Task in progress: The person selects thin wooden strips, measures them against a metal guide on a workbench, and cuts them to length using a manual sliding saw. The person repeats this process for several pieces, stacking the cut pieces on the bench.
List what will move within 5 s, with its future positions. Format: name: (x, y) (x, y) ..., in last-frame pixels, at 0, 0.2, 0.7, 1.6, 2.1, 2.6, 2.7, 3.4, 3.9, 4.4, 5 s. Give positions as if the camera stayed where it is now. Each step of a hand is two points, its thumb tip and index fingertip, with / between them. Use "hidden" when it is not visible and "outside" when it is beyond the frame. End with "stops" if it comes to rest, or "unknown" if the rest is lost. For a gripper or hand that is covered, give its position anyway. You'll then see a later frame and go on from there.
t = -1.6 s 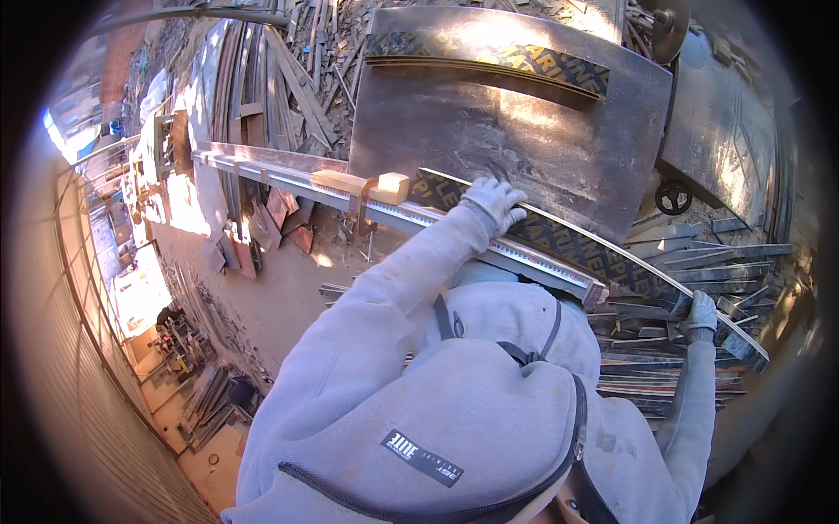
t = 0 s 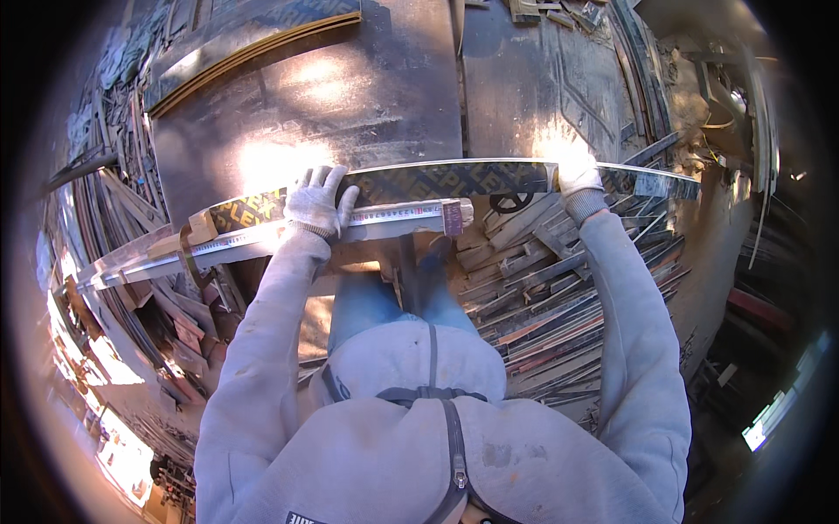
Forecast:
black printed plywood strips: (459, 178) (458, 130) (456, 91) (597, 86) (574, 175) (559, 219) (554, 220) (432, 259) (382, 258) (409, 298) (392, 303)
cut black plywood strip with yellow lettering: hidden hidden hidden (345, 50) (314, 174) (278, 215) (265, 200) stops
sliding saw table with measuring fence: (315, 118) (313, 73) (309, 46) (308, 9) (306, 86) (327, 211) stops
left hand: (349, 191)/(341, 170) (341, 141)/(333, 119) (337, 98)/(335, 78) (341, 52)/(336, 38) (372, 159)/(348, 135) (326, 193)/(292, 182) (303, 177)/(274, 165) (286, 287)/(285, 277) (258, 266)/(262, 258) (327, 305)/(324, 291) (384, 323)/(372, 297)
right hand: (562, 167)/(565, 161) (552, 131)/(556, 123) (563, 108)/(558, 83) (567, 86)/(563, 61) (572, 186)/(570, 165) (558, 231)/(545, 208) (554, 234)/(541, 210) (458, 261)/(446, 236) (543, 237)/(539, 219) (551, 278)/(549, 261) (533, 289)/(532, 272)

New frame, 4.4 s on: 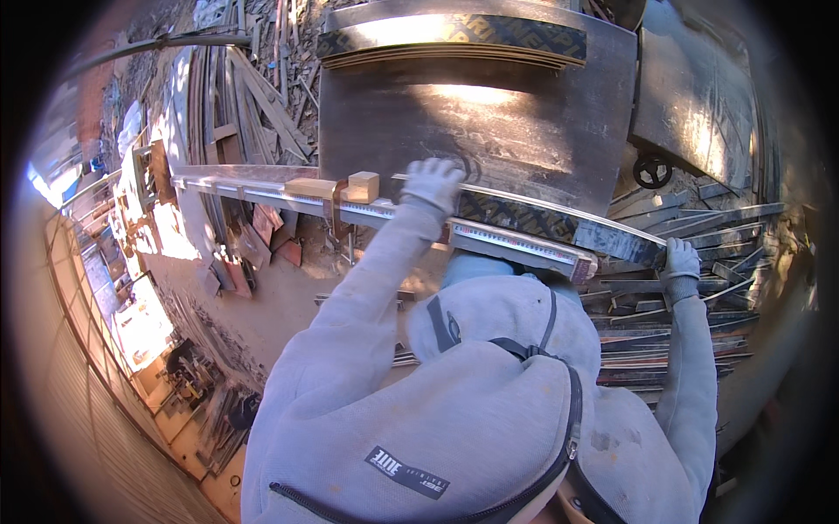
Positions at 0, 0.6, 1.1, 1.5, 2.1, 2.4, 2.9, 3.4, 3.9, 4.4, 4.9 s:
black printed plywood strips: (537, 221) (518, 220) (551, 232) (544, 225) (555, 207) (548, 202) (546, 199) (650, 247) (658, 321) (665, 306) (654, 296)
cut plywood strip with whitish face: hidden hidden hidden hidden hidden hidden hidden (514, 245) (529, 232) (507, 237) (511, 244)
sliding saw table with measuring fence: (465, 124) (465, 124) (465, 124) (481, 120) (481, 87) (482, 78) (486, 84) (490, 83) (496, 98) (477, 204) (477, 204)
left hand: (454, 192)/(457, 177) (510, 229)/(509, 195) (516, 231)/(519, 204) (518, 224)/(525, 198) (529, 206)/(530, 186) (531, 204)/(529, 184) (530, 199)/(531, 181) (531, 187)/(530, 166) (516, 209)/(517, 179) (502, 224)/(506, 200) (503, 221)/(505, 188)
right hand: (666, 264)/(670, 245) (651, 266)/(655, 246) (686, 250)/(677, 252) (685, 244)/(678, 248) (675, 258)/(682, 222) (678, 254)/(688, 216) (677, 251)/(692, 216) (653, 287)/(684, 256) (642, 366)/(649, 329) (662, 341)/(648, 319) (653, 332)/(638, 304)

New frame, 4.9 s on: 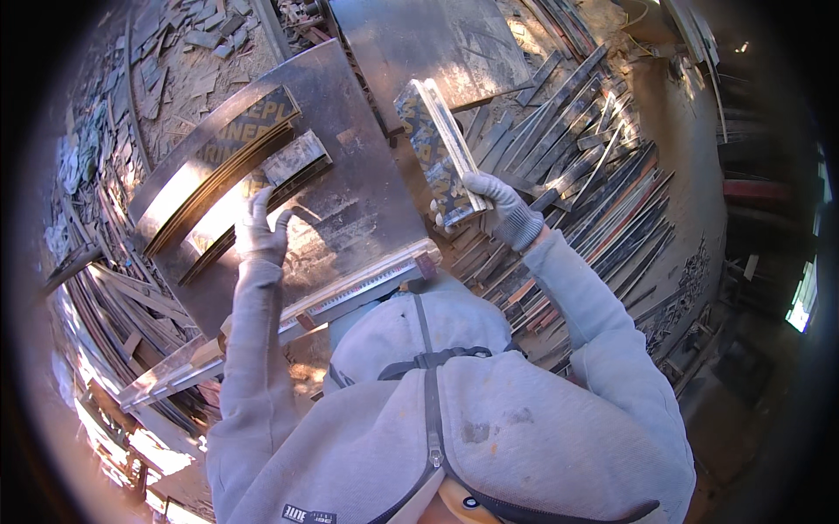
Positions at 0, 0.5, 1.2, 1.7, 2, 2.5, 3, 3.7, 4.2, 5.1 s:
black printed plywood strips: (442, 153) (390, 245) (402, 239) (400, 232) (402, 234) (402, 228) (430, 196) (417, 170) (410, 166) (430, 200)
small plywood offcuts: hidden hidden hidden hidden hidden hidden hidden hidden (464, 150) (555, 216)
sliding saw table with measuring fence: (288, 190) (288, 190) (288, 190) (288, 190) (288, 190) (287, 212) (297, 186) (272, 163) (270, 152) (281, 172)
left hand: (285, 209)/(265, 183) (401, 288)/(364, 234) (401, 280)/(378, 231) (364, 310)/(308, 271) (404, 285)/(379, 233) (396, 268)/(379, 220) (416, 240)/(405, 187) (401, 215)/(387, 161) (406, 220)/(389, 153) (429, 254)/(413, 184)
right hand: (466, 181)/(440, 175) (435, 223)/(410, 206) (449, 221)/(436, 202) (451, 220)/(435, 194) (450, 220)/(436, 201) (457, 223)/(463, 198) (422, 235)/(427, 265) (407, 211)/(409, 237) (507, 170)/(506, 166) (541, 230)/(569, 200)

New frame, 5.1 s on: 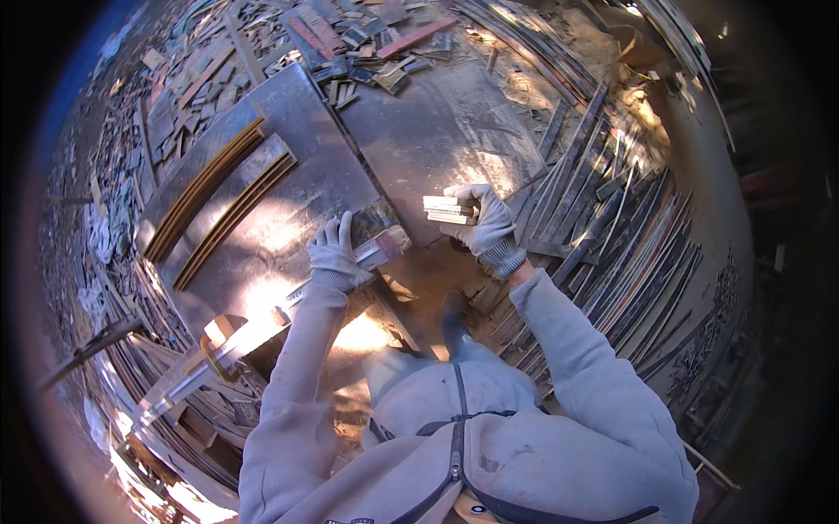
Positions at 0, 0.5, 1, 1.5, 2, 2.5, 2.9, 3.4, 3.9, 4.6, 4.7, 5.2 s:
black printed plywood strips: (363, 224) (384, 276) (562, 264) (698, 409) hidden hidden hidden hidden hidden hidden hidden hidden
cut plywood strip with whitish face: (228, 206) (228, 206) (228, 206) (228, 206) (228, 206) (228, 206) (299, 257) (283, 258) (276, 221) (297, 234) (318, 241) (429, 263)
stack of cut plywood strips: (203, 187) (203, 187) (203, 187) (203, 187) (203, 187) (203, 187) (203, 187) (256, 236) (273, 243) (294, 254) (314, 262) (431, 286)
sliding saw table with measuring fence: (262, 210) (320, 184) (318, 212) (317, 245) (317, 279) (337, 275) stops
left hand: (372, 272)/(345, 211) (371, 312)/(363, 272) (565, 276)/(550, 262) (501, 296)/(495, 296) (416, 345)/(400, 338) (245, 340)/(232, 354) (224, 298)/(219, 302) (193, 289)/(196, 288) (227, 303)/(217, 307) (230, 295)/(225, 293) (246, 300)/(238, 296) (276, 292)/(298, 298)
right hand: (440, 226)/(460, 192) (617, 332)/(607, 329) (660, 301)/(651, 292) (697, 407)/(696, 402) (627, 304)/(619, 301) (431, 183)/(441, 179) (389, 184)/(404, 176) (366, 151)/(384, 135) (386, 182)/(408, 159) (402, 152)/(416, 150) (438, 162)/(448, 162) (543, 195)/(533, 204)

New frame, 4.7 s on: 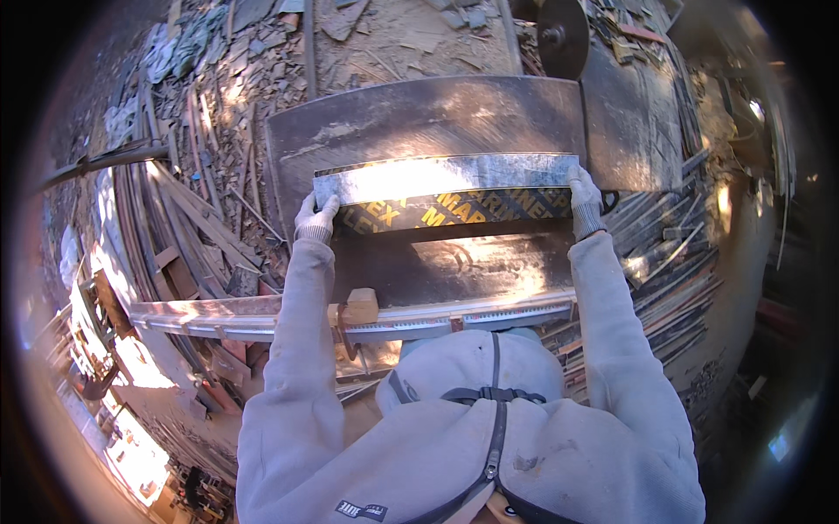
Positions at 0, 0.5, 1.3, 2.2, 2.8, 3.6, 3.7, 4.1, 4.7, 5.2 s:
cut plywood strip with whitish face: (448, 174) (535, 233) hidden hidden hidden hidden hidden hidden hidden hidden
stack of cut plywood strips: (448, 194) (521, 250) (649, 426) (533, 450) (573, 465) (661, 435) (670, 436) (669, 439) (657, 453) (648, 471)
left hand: (334, 197)/(320, 189) (376, 201)/(384, 211) (653, 307)/(657, 262) (594, 407)/(596, 410) (617, 424)/(612, 425) (694, 404)/(685, 406) (699, 407)/(692, 408) (691, 421)/(690, 417) (670, 454)/(670, 450) (659, 473)/(657, 471)
right hand: (570, 162)/(569, 161) (618, 219)/(603, 219) (644, 463)/(661, 436) (485, 477)/(485, 471) (545, 494)/(543, 489) (645, 458)/(642, 454) (649, 461)/(648, 457) (645, 464)/(643, 461) (633, 468)/(635, 464) (628, 483)/(629, 480)

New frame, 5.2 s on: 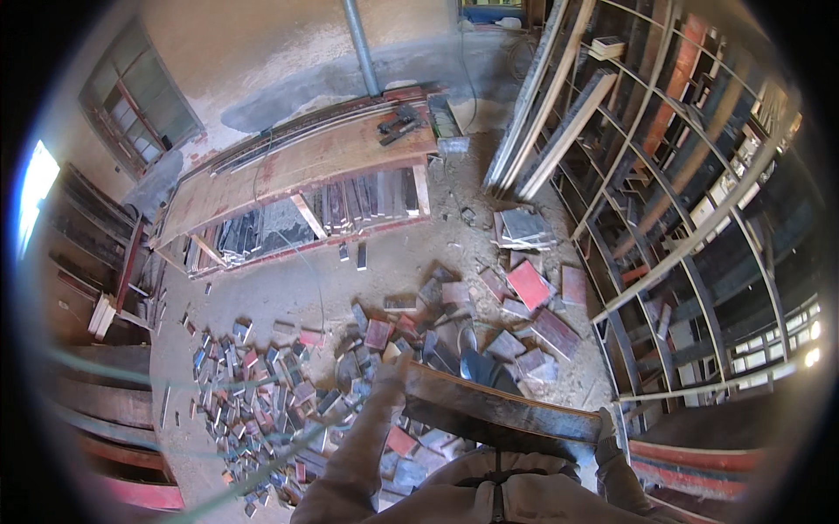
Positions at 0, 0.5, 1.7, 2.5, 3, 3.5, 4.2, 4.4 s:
stack of cut plywood strips: (498, 413) (457, 288) (421, 126) (400, 114) (399, 95) hidden hidden hidden
left hand: (409, 360)/(407, 356) (364, 271)/(361, 274) (365, 103)/(368, 118) (350, 107)/(349, 120) (350, 102)/(351, 106) (415, 160)/(411, 166) (463, 213)/(458, 213) (507, 255)/(503, 252)
right hand: (598, 409)/(589, 413) (532, 237)/(526, 250) (476, 103)/(474, 114) (433, 86)/(443, 96) (454, 83)/(453, 92) (439, 251)/(441, 251) (381, 315)/(380, 316) (428, 357)/(431, 358)

